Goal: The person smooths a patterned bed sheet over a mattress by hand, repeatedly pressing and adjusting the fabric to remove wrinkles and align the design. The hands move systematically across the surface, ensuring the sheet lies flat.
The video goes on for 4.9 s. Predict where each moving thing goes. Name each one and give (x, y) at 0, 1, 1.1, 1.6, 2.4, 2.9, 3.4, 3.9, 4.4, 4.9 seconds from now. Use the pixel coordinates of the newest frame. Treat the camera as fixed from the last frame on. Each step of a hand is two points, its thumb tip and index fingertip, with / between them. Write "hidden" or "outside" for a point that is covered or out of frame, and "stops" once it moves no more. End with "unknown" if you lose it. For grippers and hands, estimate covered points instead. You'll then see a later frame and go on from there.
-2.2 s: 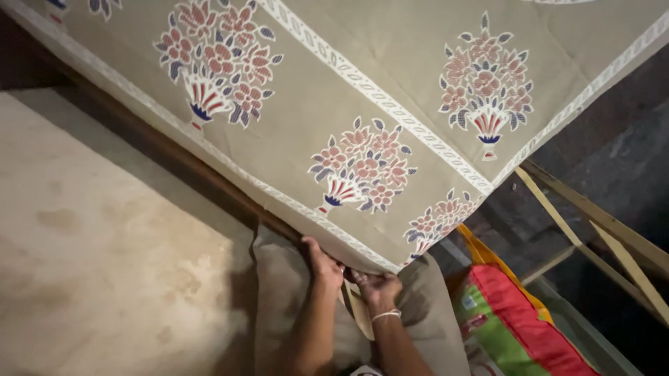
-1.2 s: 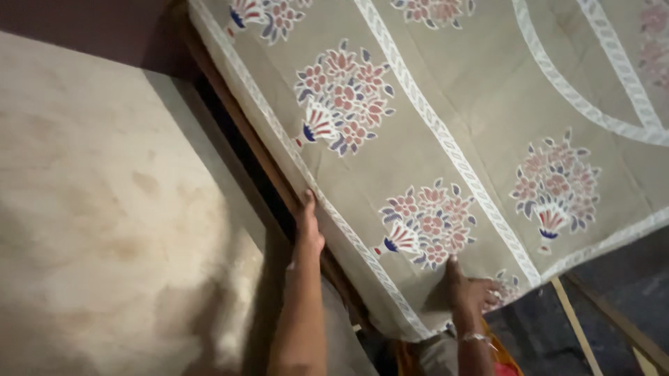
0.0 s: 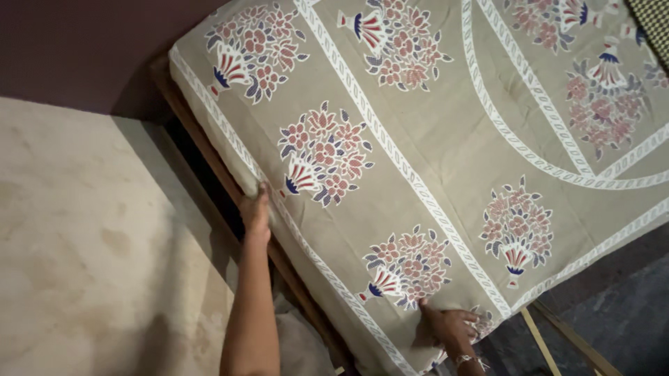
beige floral patterned bed sheet: (439, 141) (400, 122) (397, 118) (403, 120) (404, 125) (389, 122) (391, 118) (408, 120) (414, 125) (413, 118)
left hand: (263, 185)/(255, 185) (235, 128)/(220, 131) (228, 116)/(197, 124) (211, 95)/(205, 105) (200, 81)/(181, 85) (209, 77)/(178, 65) (184, 74)/(157, 67) (313, 75)/(297, 47) (257, 59)/(231, 44) (240, 66)/(208, 62)
right hand: (422, 298)/(479, 321) (299, 245)/(328, 197) (300, 245)/(328, 198) (299, 246)/(330, 201) (255, 211)/(246, 190) (246, 204)/(231, 187) (288, 178)/(304, 144) (287, 201)/(298, 166) (384, 176)/(387, 171) (385, 139)/(408, 120)

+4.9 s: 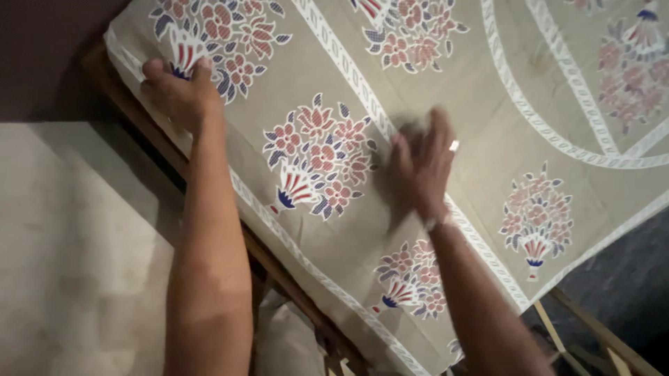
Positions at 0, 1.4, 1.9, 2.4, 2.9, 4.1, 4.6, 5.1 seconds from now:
beige floral patterned bed sheet: (423, 123) (397, 121) (402, 116) (402, 122) (419, 134) (436, 152) (437, 164) (453, 169)
left hand: (200, 65)/(157, 64) (298, 88)/(275, 48) (243, 34)/outside (209, 61)/(164, 37) (339, 134)/(314, 97) (384, 217)/(358, 187) (438, 268)/(428, 239) (408, 270)/(383, 254)
right hand: (390, 149)/(416, 123) (244, 171)/(259, 119) (229, 240)/(218, 197) (279, 185)/(288, 141) (338, 274)/(346, 230) (434, 256)/(457, 226) (368, 368)/(357, 337) (457, 328)/(480, 299)

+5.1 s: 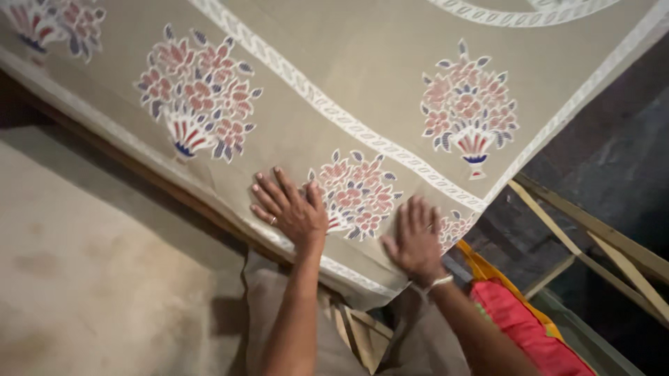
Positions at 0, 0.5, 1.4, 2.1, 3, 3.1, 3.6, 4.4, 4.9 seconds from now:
beige floral patterned bed sheet: (329, 57) (336, 58) (318, 50) (320, 31) (349, 52) (346, 49) (323, 31) (303, 28) (268, 4)
left hand: (312, 182)/(276, 169) (248, 220)/(239, 225) (242, 221)/(228, 223) (241, 209)/(244, 206) (319, 255)/(337, 243) (320, 253)/(335, 244) (297, 171)/(262, 156) (183, 101)/(142, 89) (165, 92)/(121, 74)
right hand: (382, 234)/(406, 199) (344, 290)/(346, 255) (278, 258)/(268, 228) (297, 275)/(301, 254) (397, 227)/(391, 236) (395, 224)/(391, 235) (392, 218)/(390, 234) (379, 216)/(379, 234) (212, 114)/(230, 63)

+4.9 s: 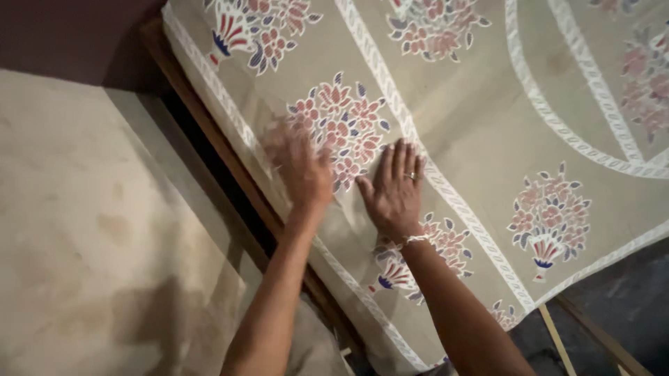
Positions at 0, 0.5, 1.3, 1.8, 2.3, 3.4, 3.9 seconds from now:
beige floral patterned bed sheet: (452, 117) (434, 113) (412, 94) (420, 93) (423, 99) (432, 127) (438, 115)
left hand: (330, 144)/(302, 117) (332, 95)/(311, 60) (287, 71)/(260, 42) (276, 19)/outside (351, 39)/(332, 2) (416, 171)/(400, 140) (428, 186)/(420, 152)
right hand: (359, 174)/(391, 140) (302, 209)/(321, 168) (272, 117)/(281, 77) (263, 137)/(272, 90) (331, 100)/(371, 71) (417, 187)/(444, 170) (438, 207)/(468, 195)

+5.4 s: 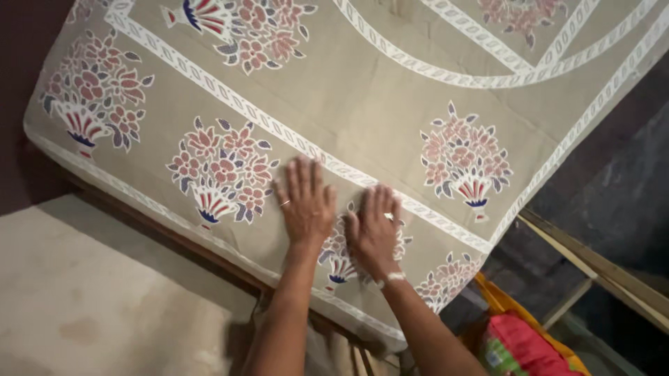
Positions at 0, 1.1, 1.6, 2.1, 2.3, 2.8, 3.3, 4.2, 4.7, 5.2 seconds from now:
beige floral patterned bed sheet: (332, 120) (315, 119) (297, 100) (292, 88) (291, 95) (328, 110) (342, 110) (340, 132) stops
left hand: (330, 186)/(312, 159) (252, 153)/(227, 130) (203, 93)/(162, 59) (127, 12)/outside (64, 38)/(24, 30) (264, 186)/(239, 159) (307, 184)/(284, 156) (362, 274)/(310, 232) stops
right hand: (352, 211)/(376, 186) (283, 165)/(300, 132) (218, 115)/(229, 76) (206, 105)/(216, 65) (206, 119)/(223, 81) (336, 242)/(358, 212) (326, 258)/(341, 220) (335, 217)/(344, 175) (305, 207)/(320, 169) (337, 158)/(342, 182)

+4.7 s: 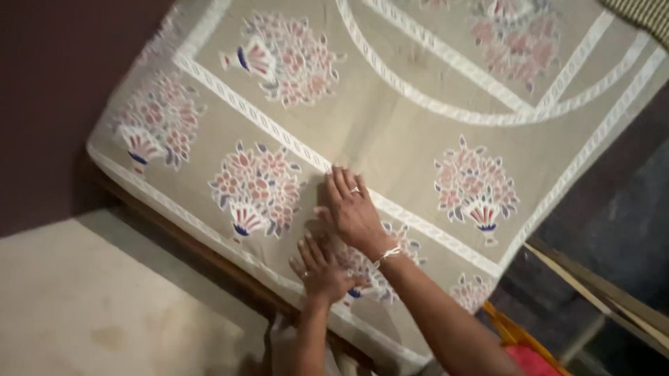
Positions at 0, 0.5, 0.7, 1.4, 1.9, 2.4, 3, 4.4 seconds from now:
left hand: (367, 279)/(319, 234) (367, 280)/(315, 237) (366, 280)/(315, 235) (360, 274)/(314, 231) (365, 278)/(314, 235) (366, 280)/(314, 240) (364, 247)/(349, 217) (328, 169)/(308, 138)
right hand: (314, 208)/(330, 175) (345, 166)/(349, 189) (344, 165)/(346, 182) (305, 198)/(310, 212) (327, 184)/(331, 203) (357, 183)/(357, 212) (393, 235)/(405, 218) (466, 260)/(499, 263)

